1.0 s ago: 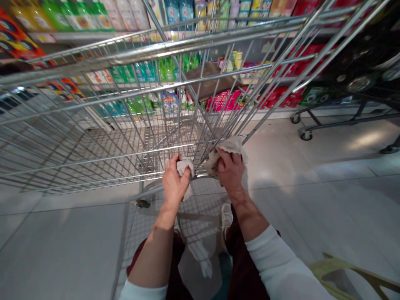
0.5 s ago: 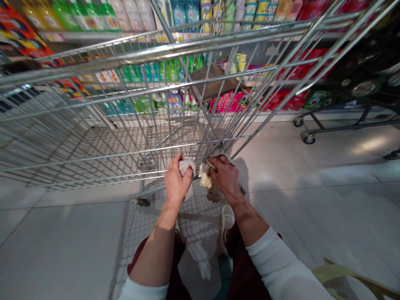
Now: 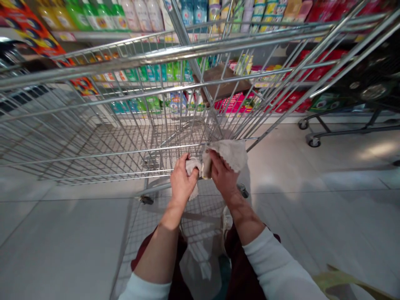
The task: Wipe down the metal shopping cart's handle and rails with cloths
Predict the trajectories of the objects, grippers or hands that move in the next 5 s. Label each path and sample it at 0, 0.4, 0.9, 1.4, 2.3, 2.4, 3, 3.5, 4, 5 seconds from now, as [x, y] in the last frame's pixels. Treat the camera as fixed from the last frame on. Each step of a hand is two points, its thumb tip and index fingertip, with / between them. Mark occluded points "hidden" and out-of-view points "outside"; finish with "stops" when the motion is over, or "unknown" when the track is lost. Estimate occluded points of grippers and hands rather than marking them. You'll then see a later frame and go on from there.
light gray cloth: [194, 169] [193, 171] [194, 169] [187, 183] [167, 172] [167, 172] [169, 174] [168, 179] [172, 174] [149, 172]
cream polka-dot cloth: [225, 156] [205, 175] [220, 149] [203, 160] [186, 177] [188, 179] [187, 159] [179, 176] [190, 166] [195, 175]
metal wire shopping cart: [178, 118] [178, 117] [171, 120] [168, 121] [160, 121] [159, 121] [162, 121] [164, 119] [163, 120] [161, 122]
left hand: [193, 169]/[189, 154] [194, 170]/[189, 153] [196, 170]/[190, 153] [189, 178]/[189, 159] [166, 173]/[162, 163] [167, 173]/[162, 161] [169, 176]/[168, 161] [167, 179]/[169, 162] [170, 177]/[170, 163] [145, 172]/[123, 161]
right hand: [213, 162]/[207, 153] [204, 177]/[198, 173] [210, 157]/[204, 147] [197, 170]/[188, 162] [186, 174]/[177, 167] [186, 177]/[178, 172] [179, 170]/[174, 161] [180, 178]/[170, 170] [194, 165]/[190, 155] [197, 163]/[196, 156]

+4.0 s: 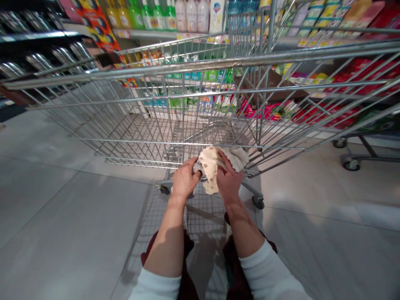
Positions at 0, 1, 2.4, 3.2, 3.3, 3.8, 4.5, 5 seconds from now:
light gray cloth: [198, 169] [179, 164] [203, 168] [201, 168] [202, 168] [203, 169] [200, 166] [200, 165]
cream polka-dot cloth: [217, 165] [220, 175] [260, 164] [246, 164] [245, 162] [226, 178] [219, 174] [218, 169]
metal wire shopping cart: [200, 117] [198, 119] [215, 123] [212, 123] stops
left hand: [196, 172]/[198, 158] [176, 163]/[159, 149] [200, 167]/[197, 156] stops
right hand: [222, 166]/[219, 155] [224, 164]/[223, 157] [269, 158]/[270, 151] [248, 163]/[242, 155] [244, 162]/[238, 157] [230, 171]/[225, 167] [222, 171]/[219, 170] [219, 167]/[213, 162]

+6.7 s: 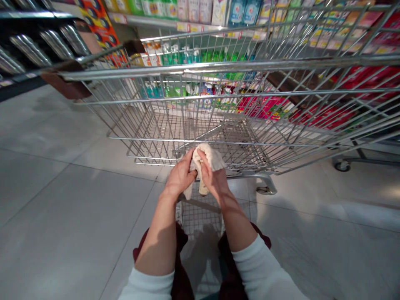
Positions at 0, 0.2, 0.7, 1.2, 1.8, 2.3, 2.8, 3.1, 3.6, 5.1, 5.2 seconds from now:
light gray cloth: [189, 182] [189, 185] [177, 151] [195, 160] [188, 153] [181, 152] [182, 163] [167, 150] [177, 162] [168, 151] [169, 153]
cream polka-dot cloth: [208, 162] [202, 169] [205, 168] [207, 170] [205, 171] stops
left hand: [193, 172]/[194, 148] [192, 172]/[193, 148] [179, 152]/[169, 145] [195, 161]/[193, 159] [184, 157]/[183, 145] [177, 154]/[176, 147] [178, 163]/[178, 157] [163, 152]/[160, 146] [171, 161]/[170, 155] [165, 154]/[158, 145] [168, 158]/[161, 147]
right hand: [203, 163]/[195, 152] [201, 169]/[194, 159] [201, 169]/[196, 162] [202, 171]/[200, 170] [202, 170]/[199, 168] [201, 170]/[197, 165] stops

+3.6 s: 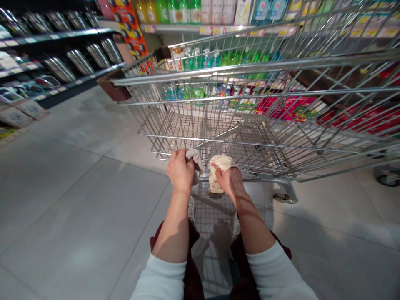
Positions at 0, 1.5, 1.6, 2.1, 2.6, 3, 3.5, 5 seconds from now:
light gray cloth: [194, 160] [187, 149] [188, 151] [167, 143] [181, 152] [155, 137] [159, 153] [160, 154]
left hand: [188, 158]/[188, 153] [184, 151]/[178, 142] [186, 155]/[181, 145] [169, 150]/[161, 138] [179, 159]/[175, 150] [165, 149]/[145, 132] [159, 156]/[152, 147] [174, 164]/[171, 165]

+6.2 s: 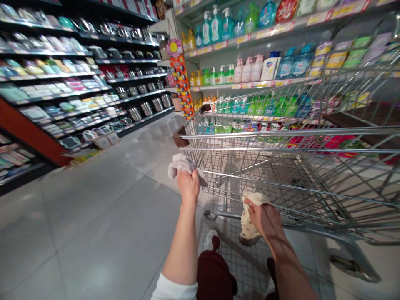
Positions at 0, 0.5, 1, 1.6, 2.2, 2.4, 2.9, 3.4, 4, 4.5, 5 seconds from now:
light gray cloth: [183, 166] [182, 167] [182, 179] [171, 186] [161, 186] [169, 193] [167, 205] [173, 199] [172, 173] [186, 194] [183, 174]
cream polka-dot cloth: [252, 215] outside outside outside outside outside outside outside outside outside outside
metal wire shopping cart: [275, 165] [284, 168] [305, 197] [317, 224] [343, 264] [336, 251] [330, 254] [320, 229] stops
left hand: [192, 168]/[189, 162] [196, 173]/[191, 167] [197, 186]/[190, 178] [188, 196]/[182, 182] [158, 178]/[147, 163] [168, 188]/[166, 176] [171, 199]/[169, 198] [190, 206]/[190, 193] [198, 196]/[194, 178] [201, 208]/[200, 193] [210, 196]/[204, 181]
right hand: [251, 204]/[243, 202] outside outside outside unknown

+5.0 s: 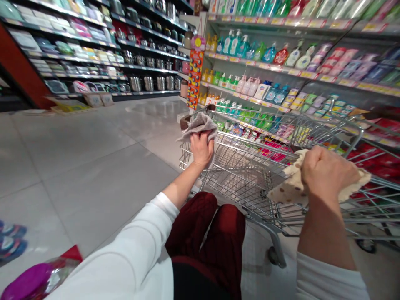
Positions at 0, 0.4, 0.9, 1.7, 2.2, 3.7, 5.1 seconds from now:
light gray cloth: [199, 127] [200, 142] [202, 133] [198, 158] [216, 128] [212, 156] [219, 160]
left hand: [209, 141]/[207, 134] [206, 151]/[208, 146] [210, 146]/[211, 138] [201, 170]/[203, 166] [222, 145]/[227, 135] [219, 166]/[221, 160] [225, 170]/[228, 164]
right hand: [320, 151]/[315, 158] [318, 150]/[312, 158] [317, 150]/[311, 159] [313, 149]/[305, 158] [315, 150]/[304, 158] [314, 148]/[303, 156] [312, 149]/[304, 158]

